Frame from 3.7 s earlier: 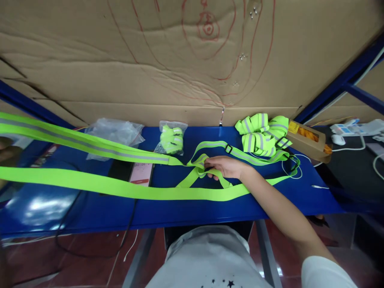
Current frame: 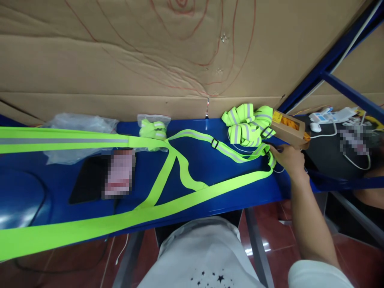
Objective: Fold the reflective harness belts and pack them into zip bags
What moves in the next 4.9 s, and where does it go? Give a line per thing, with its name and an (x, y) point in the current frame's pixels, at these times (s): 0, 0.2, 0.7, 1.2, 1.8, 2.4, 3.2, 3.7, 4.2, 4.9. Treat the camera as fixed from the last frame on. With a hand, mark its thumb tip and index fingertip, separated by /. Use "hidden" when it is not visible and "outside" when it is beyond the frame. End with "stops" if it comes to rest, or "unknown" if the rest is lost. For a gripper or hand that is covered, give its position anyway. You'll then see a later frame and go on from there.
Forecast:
neon green reflective harness belt: hidden (175, 160) (181, 164) (192, 173) (198, 196) (198, 196) (185, 181) (182, 158) (174, 157) (176, 158)
right hand: (269, 146)/(276, 151) (263, 151)/(271, 149) (311, 146)/(307, 141) (264, 157)/(268, 142) (222, 194)/(208, 165) (214, 190)/(206, 161) (202, 152)/(198, 77) (197, 88)/(201, 71) unknown

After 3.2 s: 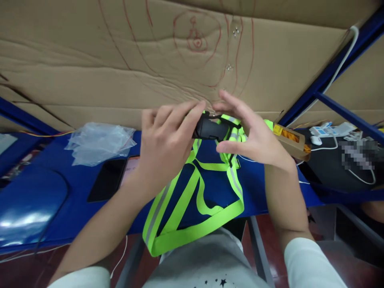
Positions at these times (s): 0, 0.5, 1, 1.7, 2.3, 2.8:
neon green reflective harness belt: (197, 178) (194, 160) (186, 160) (187, 161) (185, 156) (186, 148)
left hand: (195, 133)/(210, 104) (186, 137)/(198, 102) (186, 133)/(202, 131) (191, 134)/(194, 132) (196, 137)/(193, 125) (188, 145)/(205, 144)
right hand: (211, 154)/(210, 99) (209, 106)/(211, 93) unknown

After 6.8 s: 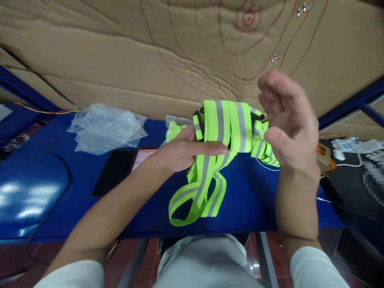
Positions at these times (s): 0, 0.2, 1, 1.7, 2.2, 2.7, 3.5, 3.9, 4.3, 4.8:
neon green reflective harness belt: (217, 144) (218, 151) (212, 142) (224, 144) (221, 141) (203, 138) (223, 134) (203, 123) (216, 128) (237, 150)
left hand: (232, 151)/(233, 138) (233, 161)/(234, 141) (230, 136)/(229, 128) (211, 132)/(231, 134) (235, 154)/(234, 146) (221, 136)/(220, 123) (225, 141)/(227, 132) (211, 117)/(214, 120) (224, 130)/(218, 106) (204, 138)/(208, 115)
right hand: (254, 140)/(252, 88) (235, 145)/(228, 122) (230, 147)/(220, 119) (241, 131)/(227, 122) (240, 132)/(231, 114) (222, 149)/(204, 125) (227, 133)/(226, 115) (206, 146)/(196, 123) (218, 131)/(221, 108) (231, 148)/(232, 142)

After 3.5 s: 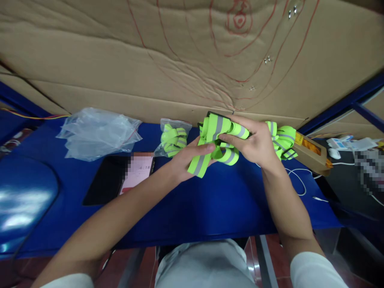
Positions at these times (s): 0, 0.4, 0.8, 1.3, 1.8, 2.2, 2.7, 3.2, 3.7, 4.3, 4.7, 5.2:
neon green reflective harness belt: (217, 138) (196, 127) (210, 131) (232, 152) (237, 165) (241, 170) (243, 182) (232, 191) (248, 177) (236, 169) (234, 178) (232, 186)
clear plastic zip bag: hidden hidden hidden hidden (130, 126) (198, 177) (202, 178) (198, 174) (200, 179) (196, 178) (198, 197) (200, 204)
left hand: (219, 145)/(221, 135) (205, 120)/(208, 123) (217, 134)/(212, 108) (198, 142)/(203, 118) (146, 136)/(137, 136) (231, 183)/(220, 184) (229, 188)/(218, 181) (210, 197)/(219, 168) (209, 208)/(210, 165) (220, 189)/(221, 157) (226, 198)/(225, 161) (232, 207)/(233, 167)
right hand: (222, 136)/(220, 118) (201, 150)/(189, 127) (212, 134)/(215, 110) (226, 151)/(228, 144) (238, 164)/(236, 157) (242, 167)/(237, 160) (246, 179)/(231, 172) (232, 191)/(222, 182) (251, 173)/(236, 167) (237, 164)/(230, 160) (232, 179)/(227, 166) (228, 182)/(223, 171)

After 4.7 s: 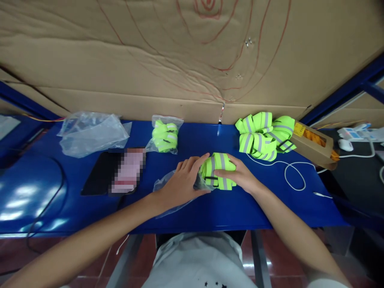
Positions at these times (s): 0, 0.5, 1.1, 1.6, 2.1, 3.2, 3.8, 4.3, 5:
neon green reflective harness belt: (218, 171) (217, 180) (211, 186) (212, 192) (212, 196) (180, 187) (199, 201) (191, 197) (189, 191)
clear plastic zip bag: (180, 190) (180, 196) (180, 194) (178, 194) (180, 191) (188, 187) (198, 198) (192, 195) (189, 190)
left hand: (212, 191)/(209, 154) (216, 200)/(216, 160) (214, 205)/(216, 160) (211, 203)/(213, 165) (215, 205)/(221, 166) (226, 209)/(229, 157) (200, 181)/(204, 160) (189, 171)/(187, 167) (189, 172)/(194, 169)
right hand: (215, 172)/(213, 160) (211, 176)/(209, 165) (211, 180)/(202, 176) (208, 183)/(204, 184) (211, 182)/(204, 183) (211, 195)/(203, 191) (204, 169)/(203, 170) (209, 172)/(211, 173) (204, 171)/(210, 176)

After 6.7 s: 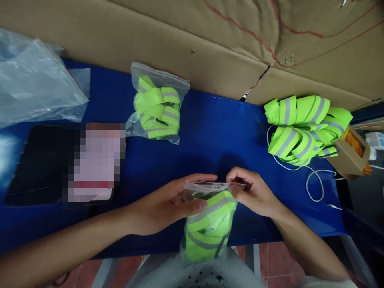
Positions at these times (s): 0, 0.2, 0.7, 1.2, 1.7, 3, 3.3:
neon green reflective harness belt: (209, 226) (211, 228) (210, 229) (212, 231) (213, 235) (209, 243) (209, 245)
clear plastic zip bag: (209, 222) (211, 224) (210, 225) (212, 227) (213, 231) (209, 239) (209, 242)
left hand: (209, 201)/(216, 180) (212, 222)/(218, 179) (207, 189)/(218, 188) (210, 192)/(221, 194) (212, 206)/(218, 203) (209, 197)/(208, 203) (210, 199)/(212, 197)
right hand: (228, 189)/(228, 190) (227, 194)/(227, 194) (226, 191)/(229, 192) (226, 192)/(224, 194) (225, 195)/(223, 197) (211, 203)/(212, 199) (212, 203)/(212, 201)

